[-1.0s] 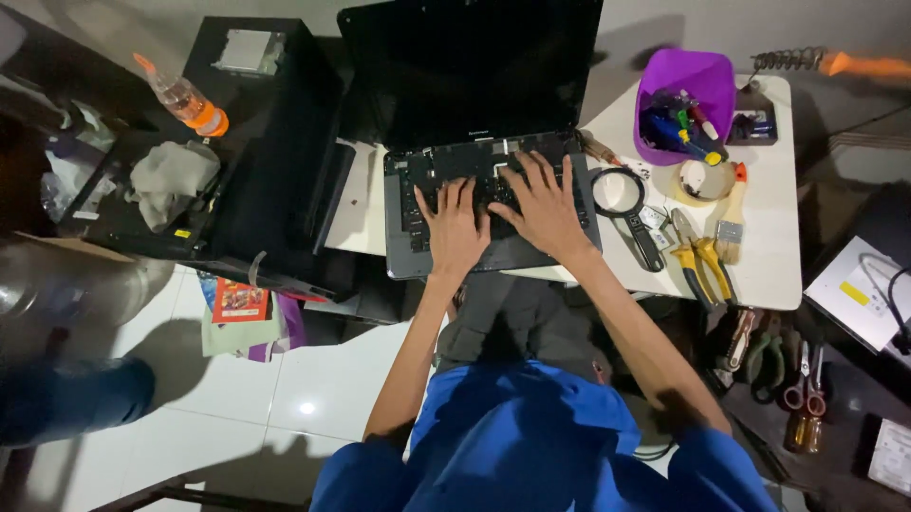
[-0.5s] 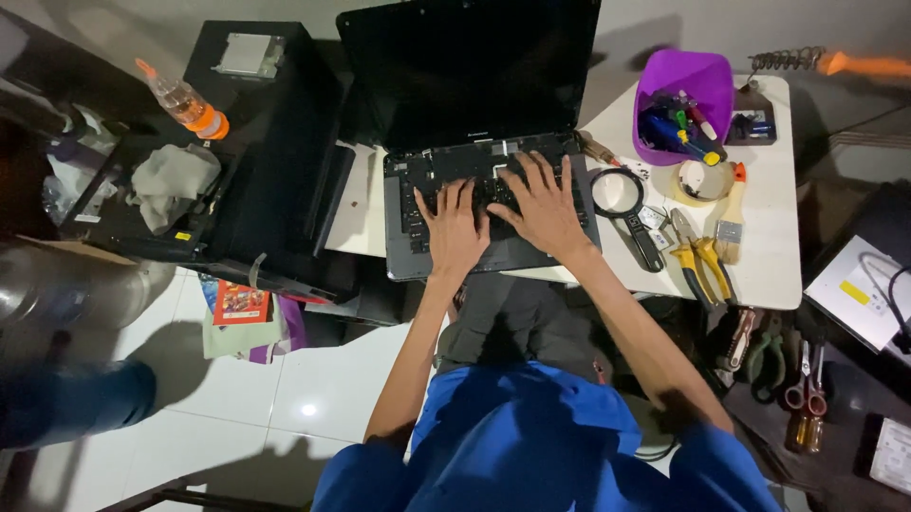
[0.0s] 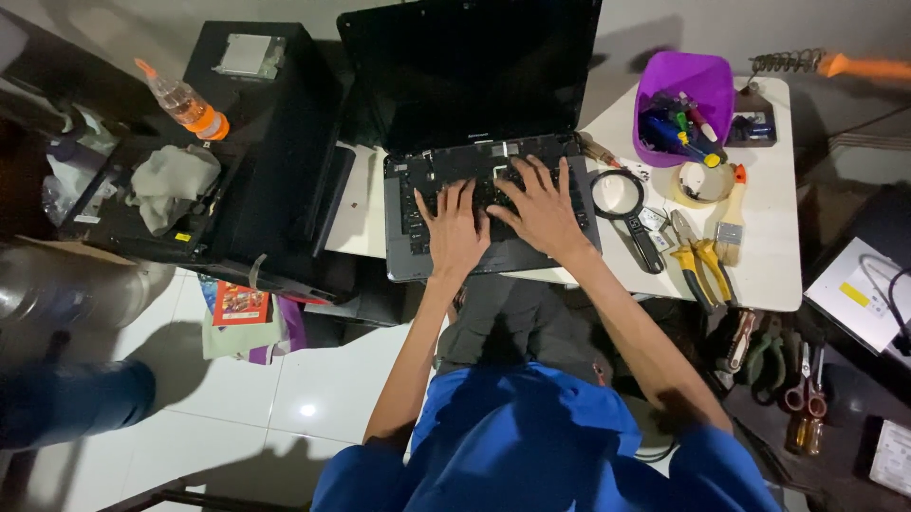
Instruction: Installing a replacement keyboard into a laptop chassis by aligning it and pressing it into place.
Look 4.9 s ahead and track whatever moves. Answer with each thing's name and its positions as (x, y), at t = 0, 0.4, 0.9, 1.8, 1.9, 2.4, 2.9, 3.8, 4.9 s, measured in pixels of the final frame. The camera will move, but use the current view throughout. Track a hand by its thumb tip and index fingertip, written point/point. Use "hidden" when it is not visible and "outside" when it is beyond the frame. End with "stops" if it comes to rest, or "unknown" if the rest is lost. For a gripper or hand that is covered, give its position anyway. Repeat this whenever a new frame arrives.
black laptop keyboard: (494, 209) (494, 209) (494, 209) (494, 209) (494, 209) (495, 210) (493, 207) (500, 200) (504, 171)
left hand: (479, 212)/(474, 182) (479, 213)/(472, 185) (480, 210)/(473, 182) (498, 212)/(477, 167) (499, 210)/(478, 165) (500, 210)/(476, 178) (484, 201)/(480, 189) (487, 190)/(491, 189) (450, 181)/(433, 163)
right hand: (489, 207)/(499, 181) (486, 206)/(496, 171) (493, 206)/(502, 176) (519, 186)/(520, 169) (515, 184)/(518, 171) (508, 190)/(518, 177) (509, 191)/(515, 188) (514, 187)/(520, 184) (591, 164)/(589, 163)

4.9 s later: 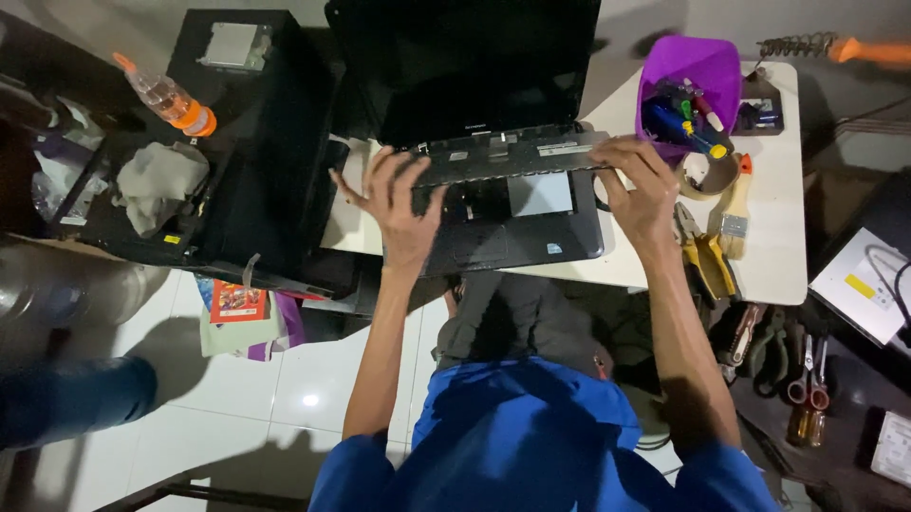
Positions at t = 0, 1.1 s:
left hand: (445, 175)/(427, 159) (413, 152)/(384, 124)
right hand: (592, 157)/(589, 155) (561, 126)/(579, 88)

